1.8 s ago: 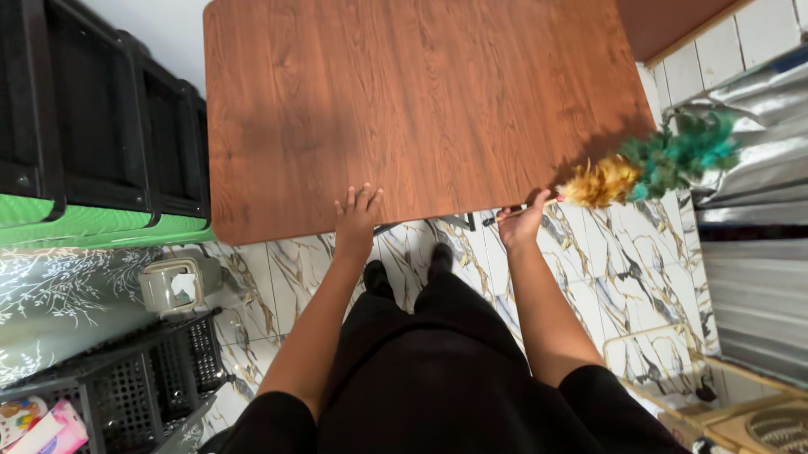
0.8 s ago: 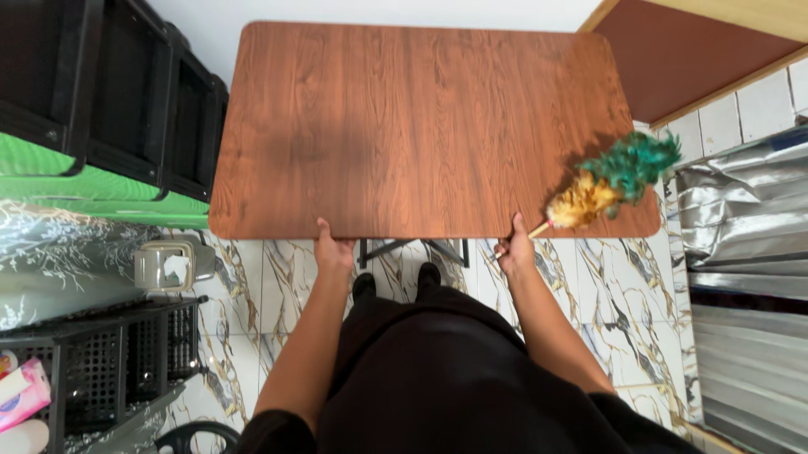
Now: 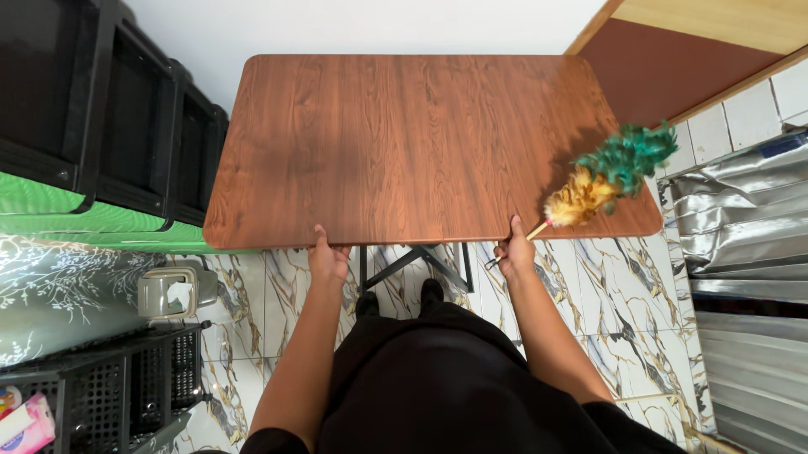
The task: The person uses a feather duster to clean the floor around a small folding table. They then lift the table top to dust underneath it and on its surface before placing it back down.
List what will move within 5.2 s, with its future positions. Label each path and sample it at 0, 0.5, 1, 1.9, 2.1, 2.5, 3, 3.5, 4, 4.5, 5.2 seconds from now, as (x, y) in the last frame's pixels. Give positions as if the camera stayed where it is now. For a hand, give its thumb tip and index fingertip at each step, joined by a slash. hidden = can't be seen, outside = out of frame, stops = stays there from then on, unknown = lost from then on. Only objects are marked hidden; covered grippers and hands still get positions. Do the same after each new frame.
green and yellow feather duster: (596, 184) (596, 168) (635, 244) (438, 284) (411, 304) (415, 256) (417, 259) (409, 256) (365, 278) (338, 310) (411, 309)
left hand: (318, 228)/(318, 224) (317, 212)/(320, 207) (347, 227)/(353, 227) (344, 283)/(348, 280) (335, 305)/(339, 303) (349, 344)/(353, 342) (312, 368)/(325, 362) (278, 385)/(303, 378) (246, 386)/(268, 385) (275, 360)/(288, 362) (298, 370)/(306, 367)
right hand: (516, 217)/(507, 219) (519, 201)/(511, 216) (561, 277)/(540, 271) (473, 344)/(475, 335) (472, 332)/(468, 322) (462, 319)/(450, 293) (447, 322)/(439, 299) (434, 315)/(432, 304) (382, 321)/(380, 313) (375, 348)/(369, 335) (437, 357)/(433, 345)

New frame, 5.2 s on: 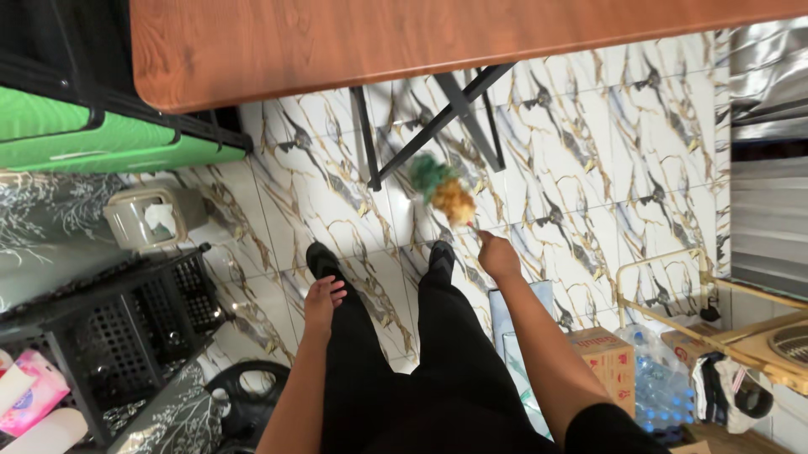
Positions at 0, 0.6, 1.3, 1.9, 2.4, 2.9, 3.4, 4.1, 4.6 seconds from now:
green and yellow feather duster: (447, 195) (519, 213) (482, 121) (520, 151) (554, 80) (484, 147) (531, 171) (524, 162) (483, 181)
left hand: (326, 282)/(333, 277) (277, 281)/(285, 272) (285, 242)/(295, 233) (343, 245)/(352, 239) (358, 217)/(365, 213) (354, 230)/(360, 226) (396, 199)/(401, 199) (430, 208)/(431, 212) (450, 208)/(451, 211)
right hand: (485, 244)/(477, 232) (518, 276)/(523, 261) (507, 216)/(507, 193) (577, 217)/(569, 205) (551, 166)/(550, 152) (499, 227)/(499, 219) (545, 241)/(545, 229) (545, 216)/(540, 208) (528, 224)/(522, 220)

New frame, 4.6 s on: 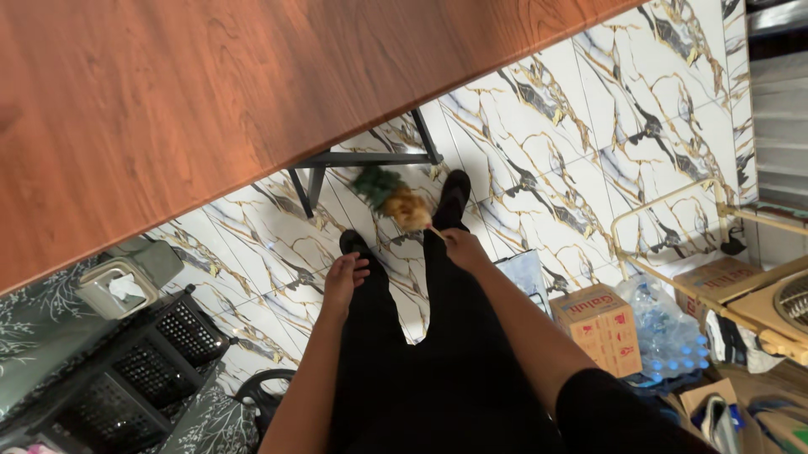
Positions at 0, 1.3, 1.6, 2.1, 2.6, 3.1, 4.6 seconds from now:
green and yellow feather duster: (398, 203) (482, 160) (459, 191) (463, 174) (320, 213) (275, 232) (350, 192)
left hand: (349, 258)/(358, 255) (333, 269)/(342, 265) (334, 271)/(342, 266) (327, 271)/(336, 265) (270, 332)/(278, 321) (269, 375)/(275, 363) (226, 296)/(239, 287)
right hand: (453, 243)/(449, 236) (486, 179)/(492, 177) (483, 209)/(496, 195) (478, 205)/(483, 202) (387, 236)/(378, 229) (333, 249)/(329, 240) (388, 239)/(386, 226)

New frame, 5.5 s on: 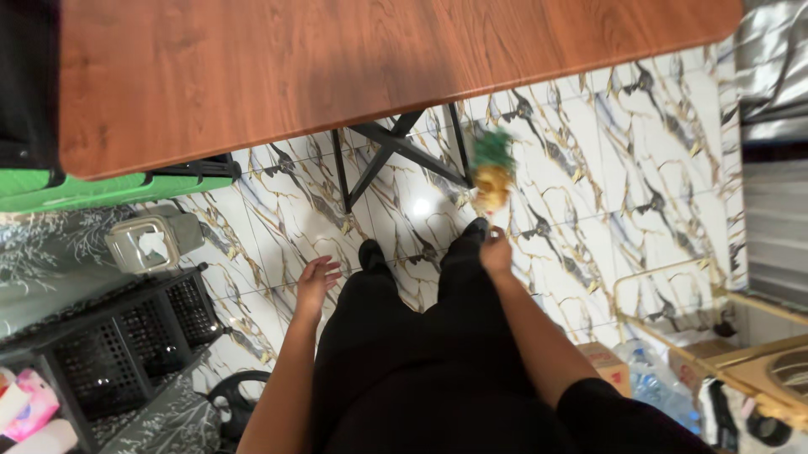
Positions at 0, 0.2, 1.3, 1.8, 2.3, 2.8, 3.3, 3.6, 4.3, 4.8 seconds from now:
green and yellow feather duster: (491, 179) (437, 184) (464, 156) (560, 198) (455, 214) (461, 185) (450, 199) (445, 197) (588, 84) (408, 110)
left hand: (324, 262)/(331, 258) (329, 256)/(339, 252) (260, 274)/(272, 266) (305, 247)/(309, 237) (398, 115)/(401, 113) (394, 125)/(400, 122) (394, 116)/(400, 116) (400, 116)/(397, 113) (390, 115)/(393, 111) (338, 177)/(337, 165)
right hand: (487, 232)/(491, 224) (452, 256)/(450, 245) (486, 256)/(487, 235) (530, 291)/(536, 274) (552, 290)/(534, 270) (563, 245)/(546, 224) (547, 262)/(533, 243) (541, 267)/(527, 245) (646, 251)/(649, 216) (463, 219)/(457, 195)

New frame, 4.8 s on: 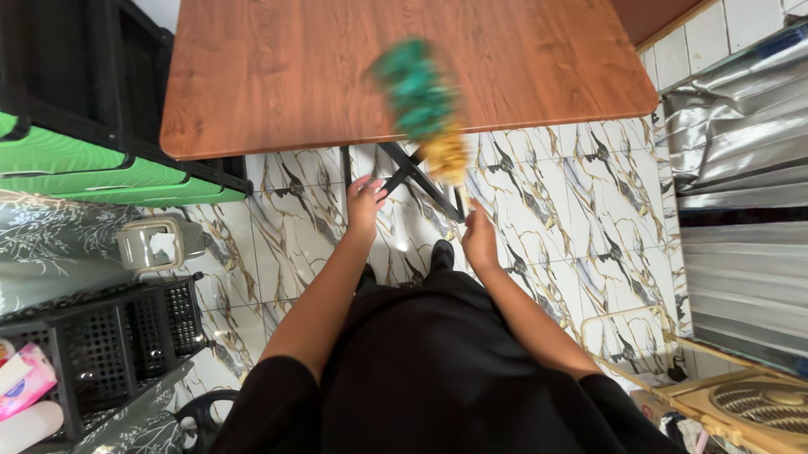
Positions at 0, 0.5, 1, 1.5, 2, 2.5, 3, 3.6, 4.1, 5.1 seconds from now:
green and yellow feather duster: (437, 136) (390, 195) (449, 176) (458, 183) (588, 164) (446, 205) (359, 196) (637, 116) (644, 98) (602, 162)
wood-top folding table: (401, 44) (401, 44) (401, 44) (401, 44) (401, 44) (401, 44) (401, 44) (401, 44) (403, 38) (404, 107)
left hand: (371, 184)/(369, 176) (325, 237)/(329, 231) (321, 253)/(326, 246) (323, 252)/(329, 245) (338, 236)/(344, 231) (331, 239)/(339, 234) (304, 250)/(311, 243) (273, 132)/(269, 131) (275, 131)/(264, 128) (257, 226)/(282, 207)
right hand: (470, 223)/(467, 203) (476, 228)/(462, 212) (483, 249)/(477, 230) (498, 262)/(496, 246) (579, 238)/(582, 226) (497, 260)/(491, 247) (439, 265)/(432, 249) (547, 153)/(525, 151) (546, 126)/(537, 131) (530, 202)/(520, 216)

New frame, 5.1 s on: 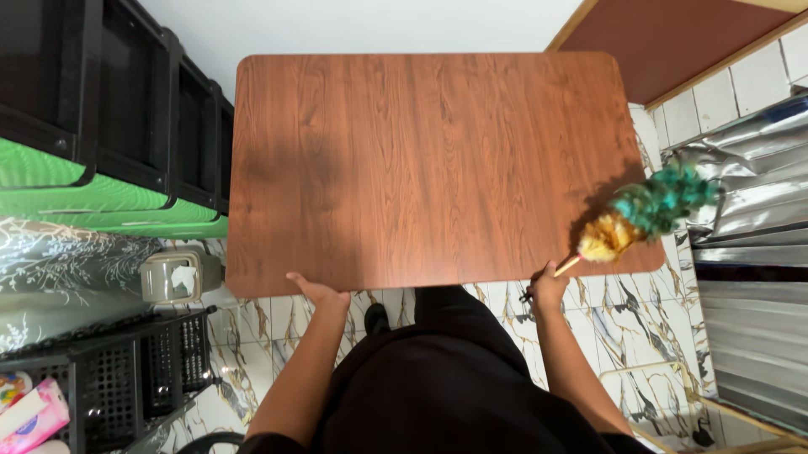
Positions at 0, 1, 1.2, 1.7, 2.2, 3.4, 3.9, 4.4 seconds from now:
green and yellow feather duster: (625, 224) (615, 222) (613, 221) (613, 218) (613, 213) (602, 210) (594, 208) (491, 211)
left hand: (287, 273)/(310, 254) (290, 275)/(312, 262) (288, 271)/(308, 258) (293, 272)/(313, 261) (294, 268)/(314, 255) (290, 260)/(309, 247) (292, 263)/(315, 254) (286, 317)/(295, 328)
right hand: (553, 258)/(543, 271) (546, 259)/(541, 270) (542, 254)/(534, 268) (543, 250)/(540, 263) (543, 245)/(543, 255) (538, 241)/(536, 252) (535, 243)/(528, 258) (480, 272)/(475, 283)

